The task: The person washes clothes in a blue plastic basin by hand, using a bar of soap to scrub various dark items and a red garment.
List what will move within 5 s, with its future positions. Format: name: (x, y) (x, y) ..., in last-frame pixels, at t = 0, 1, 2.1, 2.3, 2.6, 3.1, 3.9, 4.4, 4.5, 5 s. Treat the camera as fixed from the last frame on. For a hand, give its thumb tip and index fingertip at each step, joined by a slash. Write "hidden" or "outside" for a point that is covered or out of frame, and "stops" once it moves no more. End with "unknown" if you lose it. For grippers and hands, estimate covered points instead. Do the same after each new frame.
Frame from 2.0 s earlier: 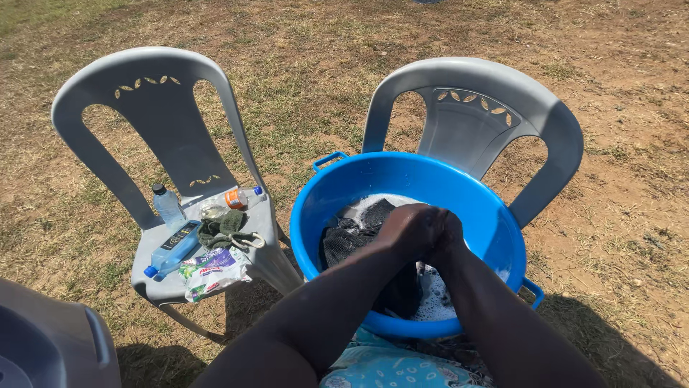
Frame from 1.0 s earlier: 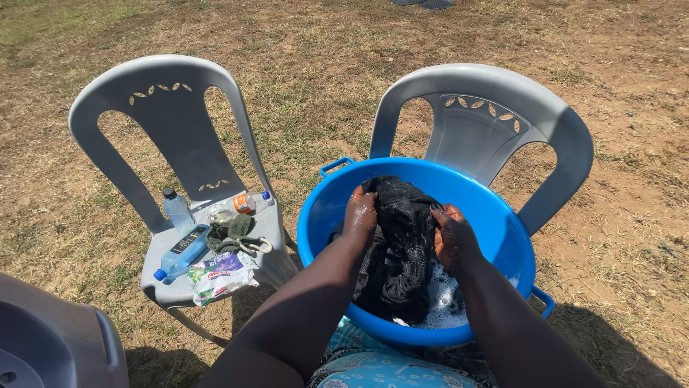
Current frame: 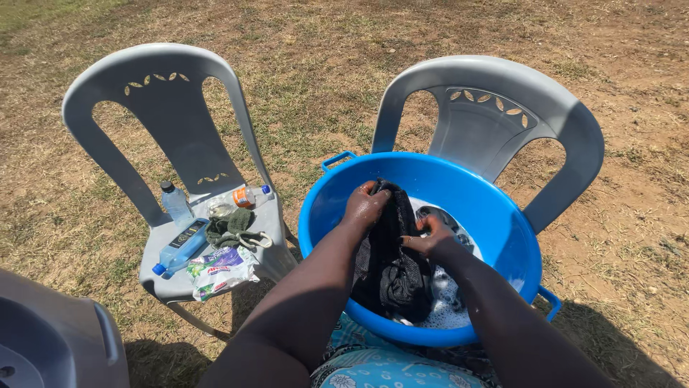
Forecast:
black garment with white stripes: (392, 257) (394, 268) (393, 259) (396, 258) (386, 268) (391, 260) (396, 259) (409, 258) (404, 261) (401, 243)
left hand: (390, 193)/(391, 191) (448, 223)/(438, 225) (401, 194)/(410, 196) (404, 205)/(412, 192) (439, 244)/(446, 238) (387, 199)/(388, 176) (399, 204)/(394, 204) (435, 235)/(433, 221) (418, 205)/(417, 209) (382, 178)/(396, 184)
right hand: (411, 234)/(422, 225) (436, 208)/(418, 209) (399, 233)/(392, 225) (408, 213)/(399, 218) (437, 207)/(421, 207) (388, 235)/(392, 214) (415, 228)/(412, 210) (414, 209)/(403, 207) (417, 206)/(407, 205) (420, 220)/(410, 200)

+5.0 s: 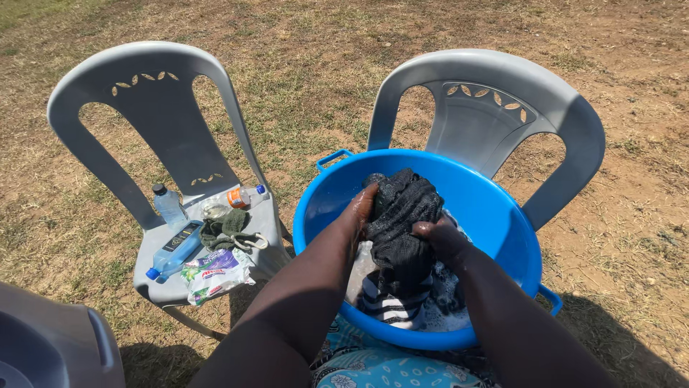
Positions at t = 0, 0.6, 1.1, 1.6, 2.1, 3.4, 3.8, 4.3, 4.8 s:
black garment with white stripes: (401, 244) (397, 254) (401, 268) (390, 263) (385, 264) (392, 263) (382, 266) (397, 276) (397, 266)
left hand: (381, 177)/(396, 183) (392, 185)/(399, 199) (415, 215)/(419, 194) (391, 192)/(386, 192) (385, 203)/(393, 195) (378, 194)/(379, 196) (464, 241)/(458, 236) (447, 214)/(442, 225) (406, 198)/(398, 203)
right hand: (420, 220)/(410, 199) (426, 200)/(416, 195) (421, 202)/(403, 207) (405, 224)/(402, 205) (409, 225)/(410, 220) (431, 226)/(438, 219) (434, 217)/(433, 210) (437, 215)/(429, 210) (430, 217)/(419, 214)

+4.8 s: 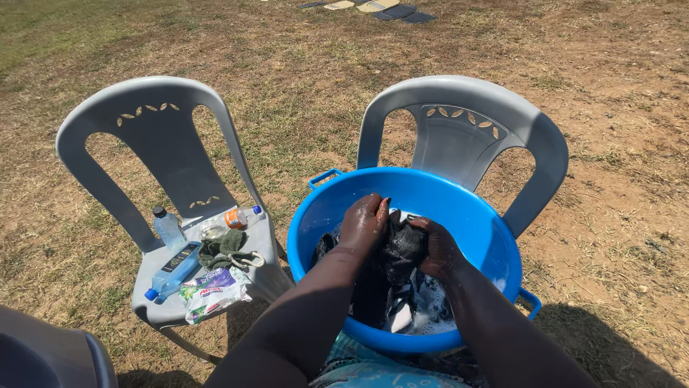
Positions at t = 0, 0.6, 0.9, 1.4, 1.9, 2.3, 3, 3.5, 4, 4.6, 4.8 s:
black garment with white stripes: (388, 269) (388, 273) (386, 265) (387, 282) (390, 270) (388, 277) (383, 268) (392, 267) (407, 265) (403, 267) (400, 262)
left hand: (390, 203)/(384, 210) (406, 233)/(402, 220) (376, 214)/(378, 210) (423, 213)/(418, 227) (410, 214)/(402, 214) (422, 216)/(410, 215) (438, 238)/(430, 239) (378, 240)/(382, 219) (367, 252)/(366, 254) (380, 252)/(389, 233) (374, 244)/(377, 232)
right hand: (415, 220)/(405, 218) (420, 217)/(421, 211) (431, 214)/(433, 215) (419, 222)/(417, 223) (428, 215)/(423, 218) (413, 218)/(396, 248) (427, 209)/(413, 208) (413, 228)/(421, 238) (452, 214)/(454, 221) (432, 228)/(444, 234) (443, 215)/(448, 225)

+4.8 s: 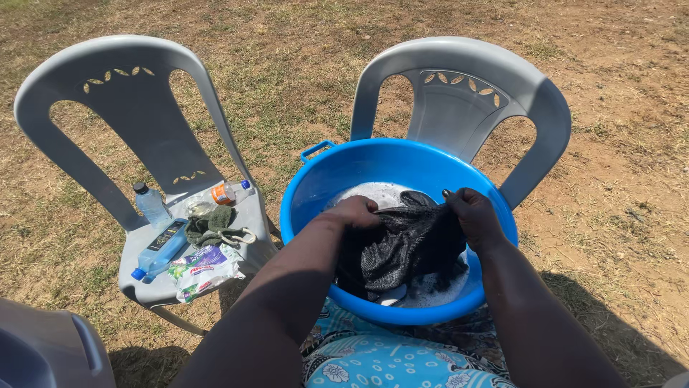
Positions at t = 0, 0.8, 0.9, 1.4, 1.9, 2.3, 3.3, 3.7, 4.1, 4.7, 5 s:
black garment with white stripes: (398, 246) (379, 245) (388, 256) (379, 246) (370, 242) (374, 245) (370, 243) (376, 234) (390, 234) (378, 258) (379, 255)
left hand: (372, 227)/(374, 214) (461, 231)/(452, 234) (441, 211)/(436, 213) (374, 199)/(380, 191) (459, 261)/(457, 225) (458, 224)/(447, 221) (449, 232)/(434, 217) (451, 218)/(450, 219) (372, 162)/(358, 163) (391, 214)/(382, 195) (387, 213)/(387, 190)
right hand: (445, 199)/(450, 209) (432, 183)/(419, 190) (437, 182)/(421, 189) (410, 203)/(413, 197) (420, 198)/(414, 199) (423, 203)/(412, 200) (416, 189)/(408, 188) (433, 183)/(419, 184) (452, 173)/(437, 175) (403, 197)/(417, 183) (416, 192)/(417, 190)

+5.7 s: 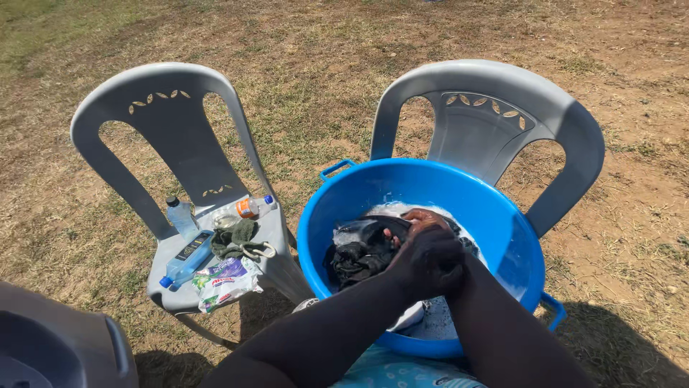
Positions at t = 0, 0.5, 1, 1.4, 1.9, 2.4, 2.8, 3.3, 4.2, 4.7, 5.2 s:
black garment with white stripes: (375, 253) (382, 273) (389, 275) (384, 280) (394, 267) (378, 282) (389, 283) (377, 263) (387, 263) (391, 260) (388, 270)
left hand: (458, 269)/(457, 258) (383, 215)/(377, 197) (398, 230)/(396, 223) (394, 231)/(388, 199) (390, 227)/(384, 223) (378, 218)/(377, 220) (397, 254)/(387, 216) (352, 211)/(355, 201) (338, 201)/(339, 203) (462, 281)/(457, 252) (452, 259)/(441, 243)
right hand: (417, 202)/(393, 213) (400, 212)/(384, 222) (407, 212)/(395, 214) (396, 219)/(380, 224) (419, 214)/(412, 207) (386, 263)/(384, 256) (407, 239)/(403, 233) (408, 266)/(417, 244) (414, 247)/(418, 226) (447, 212)/(440, 208) (420, 211)/(408, 217)

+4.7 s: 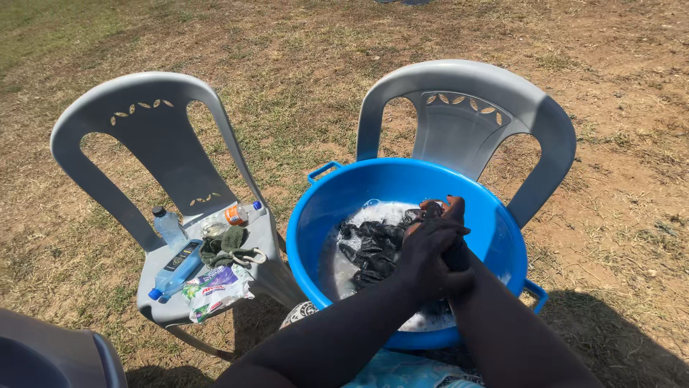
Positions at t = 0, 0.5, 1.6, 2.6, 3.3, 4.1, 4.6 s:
black garment with white stripes: (385, 250) (383, 259) (383, 266) (374, 251) (389, 249) (385, 244) (358, 243)
left hand: (451, 265)/(445, 238) (442, 247)/(431, 233) (392, 243)/(388, 217) (389, 230)/(384, 222) (385, 242)/(390, 210) (373, 210)/(381, 206) (440, 241)/(428, 244)
right hand: (438, 206)/(431, 203) (413, 205)/(401, 211) (406, 224)/(405, 215) (402, 193)/(397, 186) (423, 203)/(418, 202) (419, 209)/(417, 213) (425, 211)/(405, 212)

